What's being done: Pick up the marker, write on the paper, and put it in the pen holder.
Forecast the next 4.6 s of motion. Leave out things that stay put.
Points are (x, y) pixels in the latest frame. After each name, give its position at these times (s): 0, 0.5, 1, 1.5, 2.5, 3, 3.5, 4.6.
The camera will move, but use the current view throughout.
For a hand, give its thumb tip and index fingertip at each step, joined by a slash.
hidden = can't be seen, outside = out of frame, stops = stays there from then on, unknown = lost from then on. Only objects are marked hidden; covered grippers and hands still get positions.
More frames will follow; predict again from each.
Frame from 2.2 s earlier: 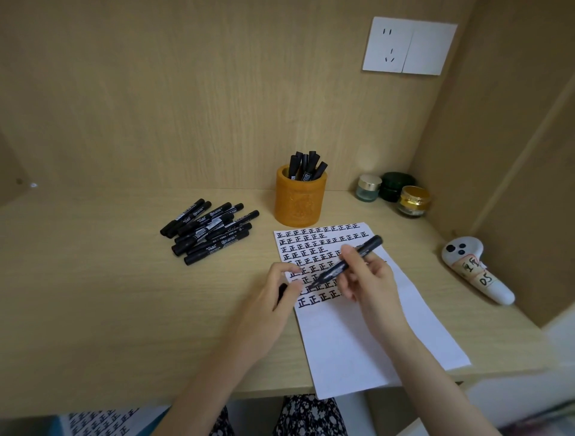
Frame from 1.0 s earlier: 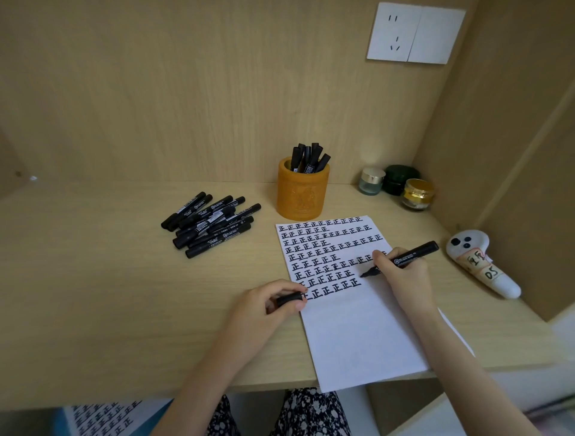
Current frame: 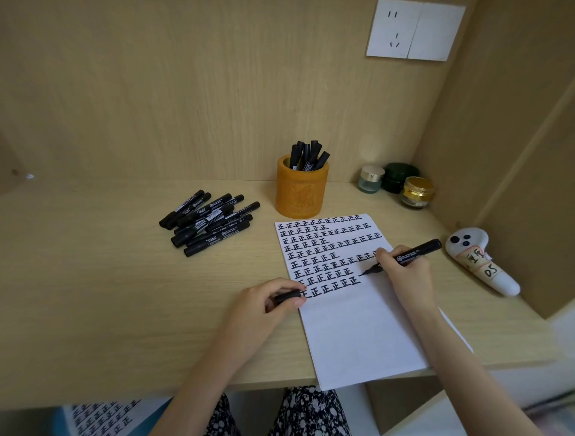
black marker: (402, 257) (401, 259) (402, 258) (399, 258) (399, 258) (405, 258) (413, 256) (332, 262)
left hand: (304, 301)/(310, 288) (304, 301)/(310, 288) (303, 302)/(308, 288) (304, 302)/(309, 287) (304, 303)/(309, 289) (304, 302)/(310, 289) (303, 300)/(310, 286) (303, 287)/(295, 276)
right hand: (379, 251)/(385, 266) (378, 257)/(386, 268) (380, 255)/(386, 267) (375, 252)/(381, 268) (375, 256)/(385, 269) (382, 256)/(393, 269) (387, 246)/(399, 262) (312, 247)/(330, 268)

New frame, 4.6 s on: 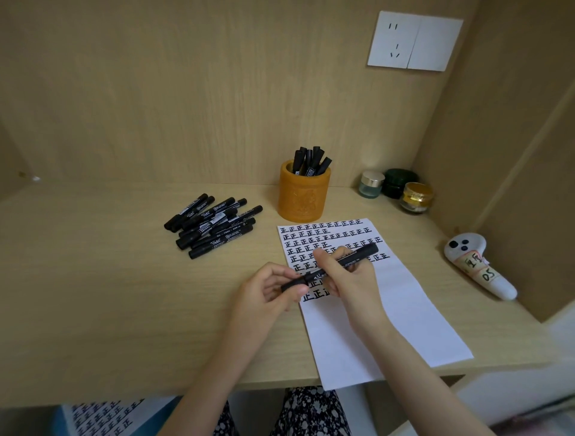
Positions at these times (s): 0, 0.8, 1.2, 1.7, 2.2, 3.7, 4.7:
black marker: (334, 265) (318, 259) (305, 255) (325, 179) (320, 139) hidden hidden
black marker: (221, 242) (221, 242) (221, 242) (221, 242) (220, 235) (292, 249) (318, 266)
left hand: (307, 290)/(298, 279) (299, 269)/(293, 260) (292, 250)/(289, 248) (257, 238)/(257, 232) (229, 245)/(231, 232) (284, 259)/(286, 255) (322, 276)/(319, 279)
right hand: (315, 250)/(333, 270) (313, 233)/(319, 241) (293, 261)/(291, 248) (322, 174)/(334, 163) (320, 139)/(334, 110) (297, 229)/(297, 238) (324, 246)/(318, 259)

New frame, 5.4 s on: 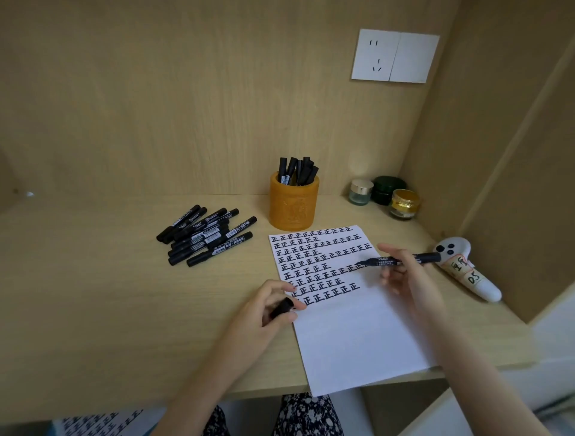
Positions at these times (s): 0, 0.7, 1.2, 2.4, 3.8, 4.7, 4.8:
right hand: (389, 250)/(376, 251) (372, 257)/(377, 271) (369, 258)/(375, 274) (377, 262)/(383, 273) (373, 265)/(379, 278) (380, 263)/(387, 275) (381, 260)/(389, 272)

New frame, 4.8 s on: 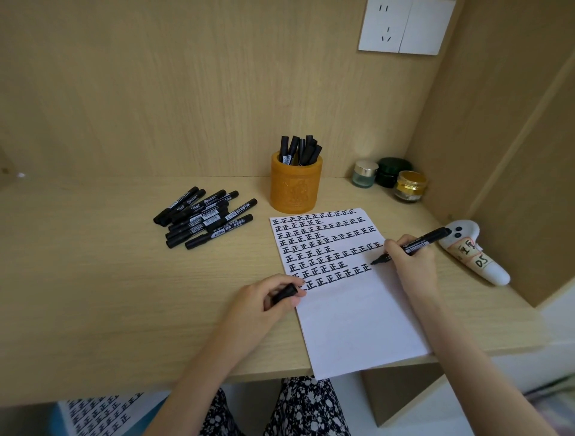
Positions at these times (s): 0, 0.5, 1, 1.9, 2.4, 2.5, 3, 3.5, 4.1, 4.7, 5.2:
black marker: (411, 246) (382, 248) (335, 255) (314, 251) (284, 246) (284, 243) (299, 151) (300, 143) hidden hidden hidden
black marker: (219, 231) (219, 231) (219, 231) (219, 231) (219, 231) (219, 231) (219, 231) (222, 231) (239, 208) (295, 231) (372, 226)
left hand: (301, 297)/(308, 282) (303, 294)/(298, 269) (300, 285)/(292, 271) (296, 268)/(291, 260) (275, 233)/(275, 239) (279, 230)/(276, 236) (216, 235)/(215, 221) (216, 242)/(212, 230) (222, 227)/(229, 221) (285, 245)/(289, 262) (289, 267)/(299, 257)
right hand: (386, 243)/(395, 255) (358, 230)/(369, 247) (319, 239)/(339, 258) (292, 234)/(319, 254) (273, 253)/(276, 240) (273, 250)/(276, 234) (300, 140)/(316, 112) (301, 137)/(306, 118) (297, 158)/(306, 131) (280, 222)/(285, 239) (369, 214)/(353, 215)

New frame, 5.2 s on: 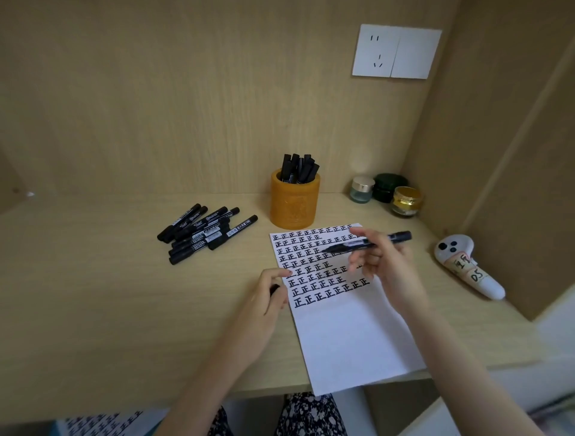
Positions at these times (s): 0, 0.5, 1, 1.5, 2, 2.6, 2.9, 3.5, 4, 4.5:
black marker: (367, 243) (406, 257) (411, 260) (408, 261) (409, 261) (410, 262) (409, 262) (407, 262) (408, 262) (412, 262)
left hand: (288, 283)/(298, 273) (303, 313)/(302, 298) stops
right hand: (365, 230)/(350, 231) (379, 248)/(385, 266) (390, 257)/(398, 269) (383, 257)/(391, 271) (388, 257)/(397, 270) (391, 261)/(399, 270) (389, 259)/(397, 270) (386, 259)/(394, 271) (389, 261)/(397, 271) (394, 261)/(403, 270)

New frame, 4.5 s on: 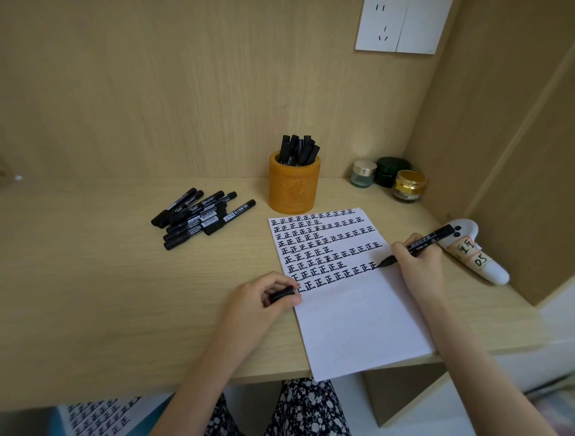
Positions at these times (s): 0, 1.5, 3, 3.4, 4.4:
black marker: (416, 246) (323, 258) (292, 199) (301, 133) (301, 148)
black marker: (231, 217) (231, 217) (231, 217) (231, 214) (239, 208)
left hand: (303, 299)/(302, 286) (292, 283)/(285, 272) (250, 230)/(247, 224) (221, 227)/(222, 213) (223, 225)/(225, 215)
right hand: (396, 246)/(406, 255) (313, 242)/(332, 257) (284, 193)/(291, 174) (304, 125)/(319, 91) (299, 157)/(310, 139)

